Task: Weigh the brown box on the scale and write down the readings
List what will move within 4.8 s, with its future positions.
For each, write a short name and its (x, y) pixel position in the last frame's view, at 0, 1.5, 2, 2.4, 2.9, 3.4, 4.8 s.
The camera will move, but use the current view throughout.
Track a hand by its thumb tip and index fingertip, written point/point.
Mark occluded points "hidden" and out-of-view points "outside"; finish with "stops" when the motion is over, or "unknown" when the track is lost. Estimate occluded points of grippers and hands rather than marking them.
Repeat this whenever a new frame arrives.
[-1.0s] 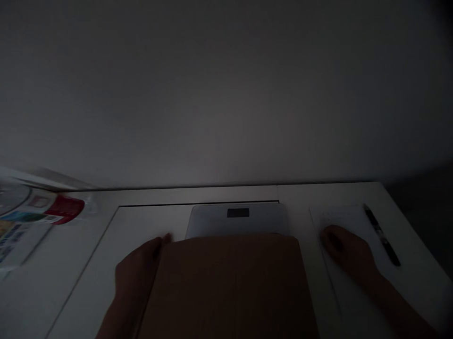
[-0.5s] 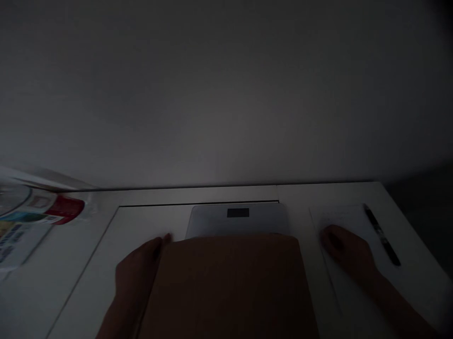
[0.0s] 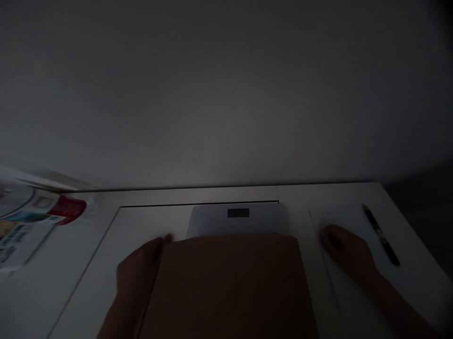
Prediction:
brown cardboard box: (229, 292) hidden hidden (122, 276) stops
black pen: (381, 235) (381, 235) (381, 235) (381, 235) (381, 235) hidden (393, 216)

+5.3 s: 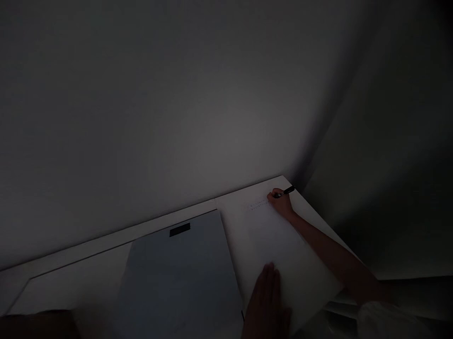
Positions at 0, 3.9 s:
brown cardboard box: (37, 327) (146, 274)
black pen: (282, 193) (284, 206)
left hand: (290, 310)/(279, 273) outside
right hand: (266, 192)/(269, 195) outside/(187, 283)

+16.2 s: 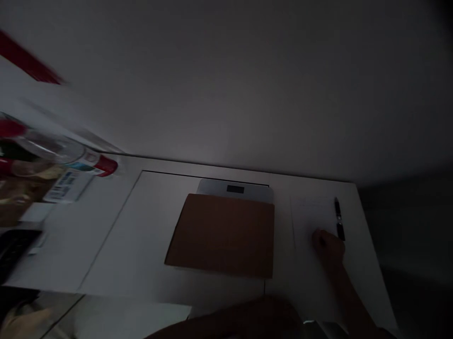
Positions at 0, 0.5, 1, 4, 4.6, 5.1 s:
brown cardboard box: (223, 234) (223, 234) (223, 234) hidden (88, 255) (88, 255)
black pen: (339, 219) (339, 219) (339, 219) (339, 219) (338, 219) (343, 211)
left hand: (295, 334)/(305, 331) (280, 329)/(284, 322) (215, 309)/(225, 308) unknown
right hand: (315, 230)/(317, 243) (311, 228)/(312, 241) (311, 231)/(310, 244) (237, 225)/(237, 221) (335, 214)/(334, 208) (329, 202)/(331, 195)

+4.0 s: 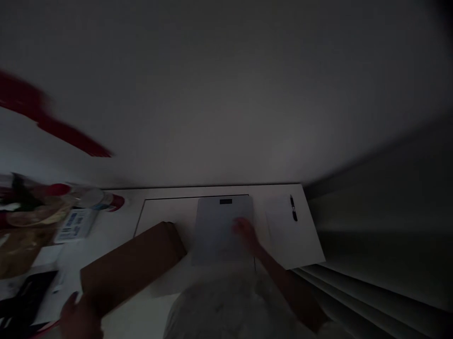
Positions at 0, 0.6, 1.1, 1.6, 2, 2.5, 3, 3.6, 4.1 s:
black pen: (294, 208) (294, 208) (295, 203) (279, 211) (279, 208) (280, 208) (279, 210) (278, 212) (286, 223)
right hand: (232, 225)/(231, 222) (291, 205)/(290, 201) (286, 199)/(287, 194) (271, 201)/(270, 198) stops

